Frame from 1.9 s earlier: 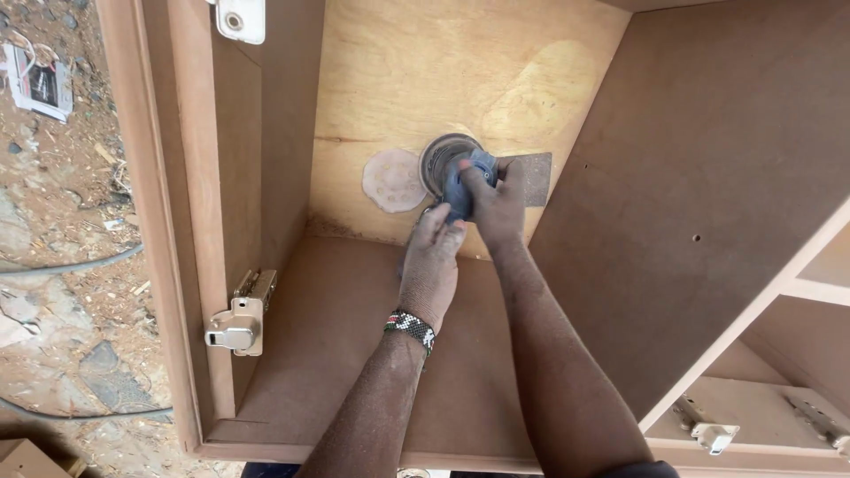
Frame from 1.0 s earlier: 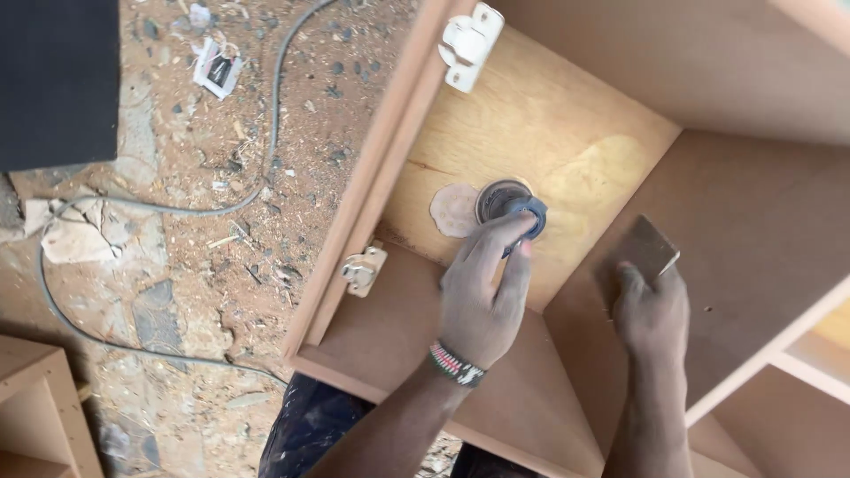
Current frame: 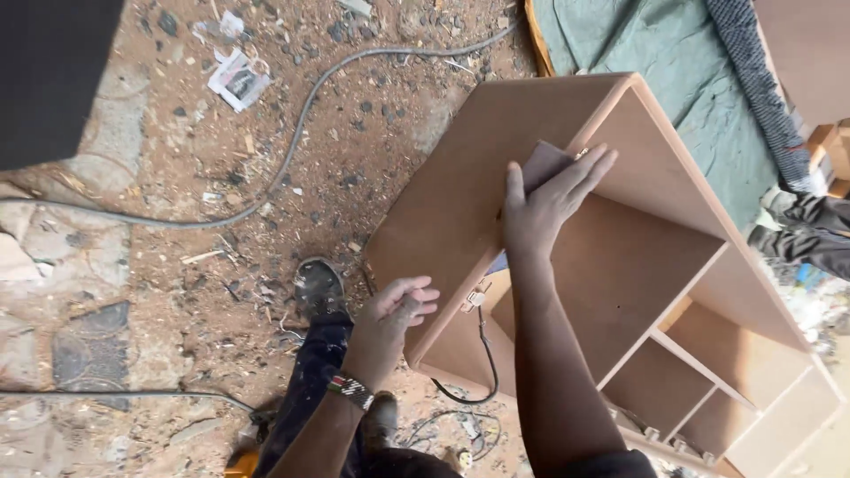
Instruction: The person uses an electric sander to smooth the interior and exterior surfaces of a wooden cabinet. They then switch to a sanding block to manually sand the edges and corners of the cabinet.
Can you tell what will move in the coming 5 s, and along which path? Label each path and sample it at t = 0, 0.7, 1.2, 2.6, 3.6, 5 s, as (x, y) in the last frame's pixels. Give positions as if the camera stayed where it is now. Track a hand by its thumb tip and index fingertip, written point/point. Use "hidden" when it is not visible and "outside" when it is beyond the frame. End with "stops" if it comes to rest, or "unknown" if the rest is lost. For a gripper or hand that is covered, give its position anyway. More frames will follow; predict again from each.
flat gray-brown sanding block: (542, 173) (498, 246) (515, 219) (504, 255) hidden (505, 237)
left hand: (417, 293)/(429, 276) (441, 191)/(447, 196) (414, 139)/(440, 160) (414, 119)/(450, 147) (377, 159)/(420, 179) (351, 191)/(389, 211)
right hand: (499, 171)/(587, 155) (451, 232)/(485, 193) (475, 192)/(507, 139) (439, 249)/(457, 208) (442, 253)/(458, 204) (448, 237)/(452, 215)

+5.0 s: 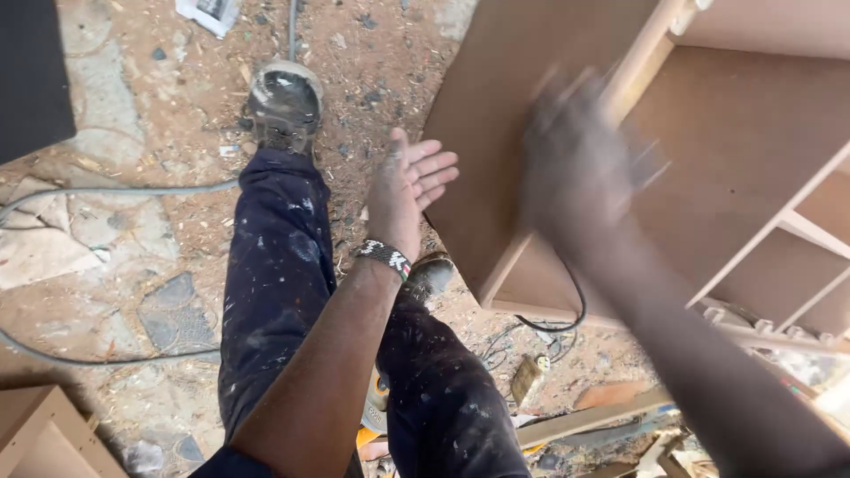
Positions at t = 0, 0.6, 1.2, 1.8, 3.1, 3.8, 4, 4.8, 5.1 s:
flat gray-brown sanding block: (614, 159) (516, 213) (533, 235) (617, 252) (584, 178) outside (681, 23) outside outside
left hand: (396, 132)/(445, 146) (445, 153)/(485, 160) (416, 102)/(459, 115) (562, 182)/(542, 233) (492, 151)/(472, 153) outside/(609, 7) (607, 51)/(601, 57) outside outside
right hand: (529, 170)/(528, 139) (486, 203)/(563, 160) (469, 242)/(566, 208) (549, 295)/(606, 250) (462, 200)/(520, 179) (625, 3)/outside (603, 65)/(668, 54) outside (634, 13)/outside

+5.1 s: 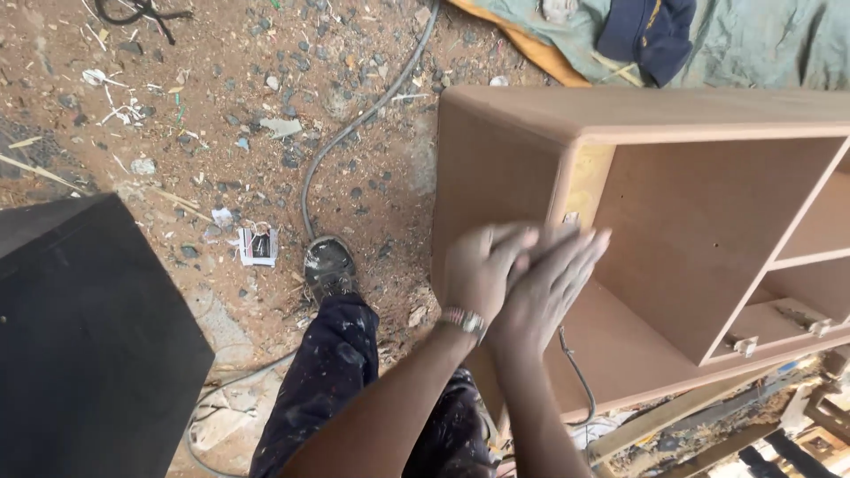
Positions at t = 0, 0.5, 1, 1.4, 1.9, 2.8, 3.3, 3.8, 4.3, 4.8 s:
blue electric orbital sander: hidden hidden hidden hidden hidden (551, 234) (655, 345) (495, 191) (407, 53) (479, 62)
flat gray-brown sanding block: (534, 255) (484, 320) (464, 202) (446, 199) (505, 239) (685, 157) (685, 157) hidden hidden hidden
left hand: (539, 230)/(535, 232) (478, 291)/(475, 294) (435, 186)/(431, 211) (432, 205)/(431, 223) (496, 225)/(510, 226) (555, 257)/(534, 229) (676, 293)/(630, 307) (475, 87)/(481, 126) (382, 70)/outside (476, 66)/outside
right hand: (526, 251)/(587, 232) (491, 330)/(546, 292) (528, 200)/(549, 170) (518, 190)/(564, 182) (575, 196)/(568, 174) (539, 246)/(577, 229) (706, 383)/(741, 348) (489, 251)/(659, 77) (332, 71)/outside (418, 83)/outside

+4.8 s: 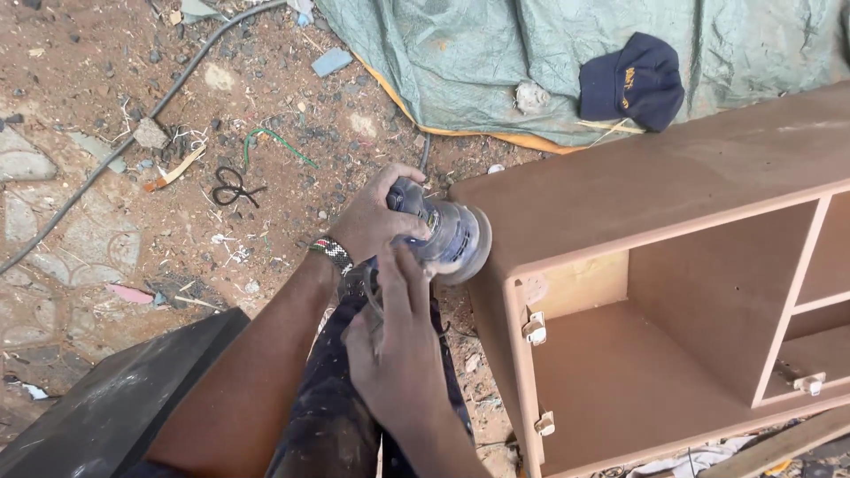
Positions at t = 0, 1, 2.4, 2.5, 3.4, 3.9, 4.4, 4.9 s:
blue electric orbital sander: (432, 234) (411, 192) (440, 227) (447, 239) (423, 176) (430, 230) (474, 200) (458, 229)
left hand: (434, 229)/(422, 177) (440, 177)/(434, 164) (477, 198)/(462, 182) (484, 207)/(468, 187) (450, 158)/(445, 148) (436, 237)/(435, 204) (498, 174)/(498, 149) (466, 210)/(474, 174)
right hand: (363, 322)/(384, 238) (413, 196)/(446, 163) (444, 246)/(478, 199) (449, 260)/(486, 212) (432, 184)/(455, 158) (435, 260)/(457, 204) (466, 221)/(500, 189) (459, 262)/(486, 206)

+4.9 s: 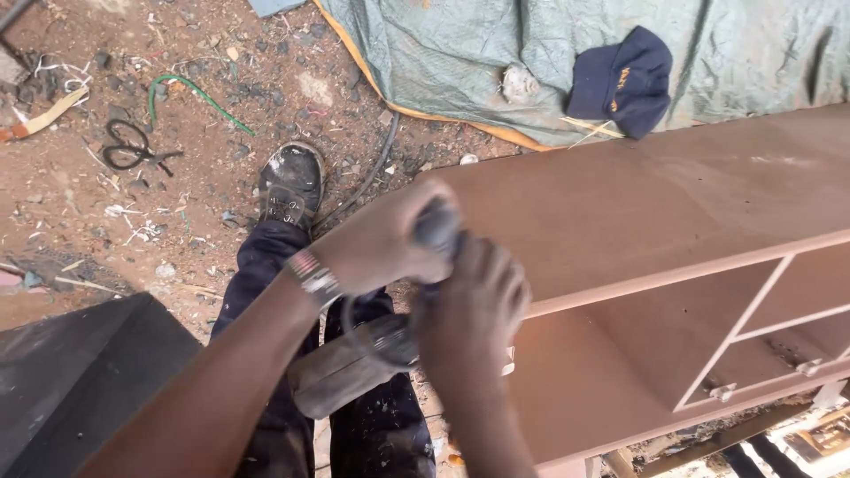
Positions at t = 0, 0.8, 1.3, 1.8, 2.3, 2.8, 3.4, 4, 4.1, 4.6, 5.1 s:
blue electric orbital sander: (428, 276) (376, 214) (391, 177) (378, 205) (362, 211) (486, 172) (380, 223) (423, 208) (385, 248) (522, 208) (476, 219)
left hand: (443, 265)/(453, 214) (379, 188)/(371, 179) (403, 150)/(382, 129) (374, 190)/(362, 178) (355, 214)/(347, 181) (479, 141)/(478, 132) (365, 233)/(352, 183) (397, 218)/(406, 157) (369, 266)/(363, 203) (512, 182)/(519, 145) (461, 230)/(465, 160)
right hand: (424, 306)/(462, 247) (387, 204)/(388, 184) (394, 184)/(412, 149) (385, 220)/(404, 168) (356, 222)/(381, 184) (458, 182)/(467, 146) (385, 228)/(394, 182) (415, 228)/(438, 171) (393, 260)/(406, 205) (481, 231)/(495, 175) (481, 228)/(510, 167)

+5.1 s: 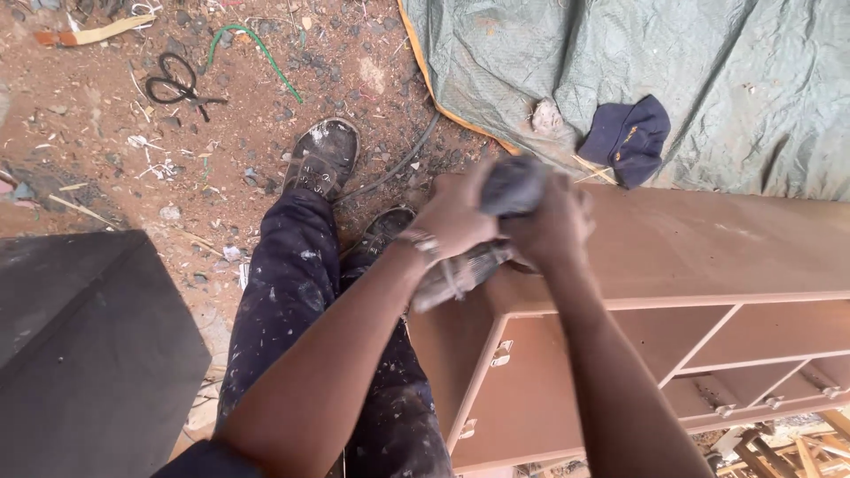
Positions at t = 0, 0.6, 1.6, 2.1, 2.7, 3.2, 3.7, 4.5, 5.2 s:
blue electric orbital sander: (505, 223) (418, 258) (418, 308) (547, 257) (411, 294) (535, 235) (413, 259) (499, 203) (413, 218)
left hand: (498, 228)/(511, 170) (448, 250)/(404, 233) (428, 288)/(391, 259) (608, 238)/(558, 201) (419, 273)/(391, 254) (587, 214)/(547, 183) (429, 235)/(402, 218) (533, 172)/(502, 154) (435, 188)/(402, 194)
right hand: (503, 232)/(537, 186) (418, 267)/(440, 234) (419, 306)/(427, 278) (494, 259)/(525, 213) (417, 299)/(420, 273) (491, 238)/(539, 189) (408, 273)/(430, 233) (466, 210)/(487, 176) (414, 238)/(429, 190)

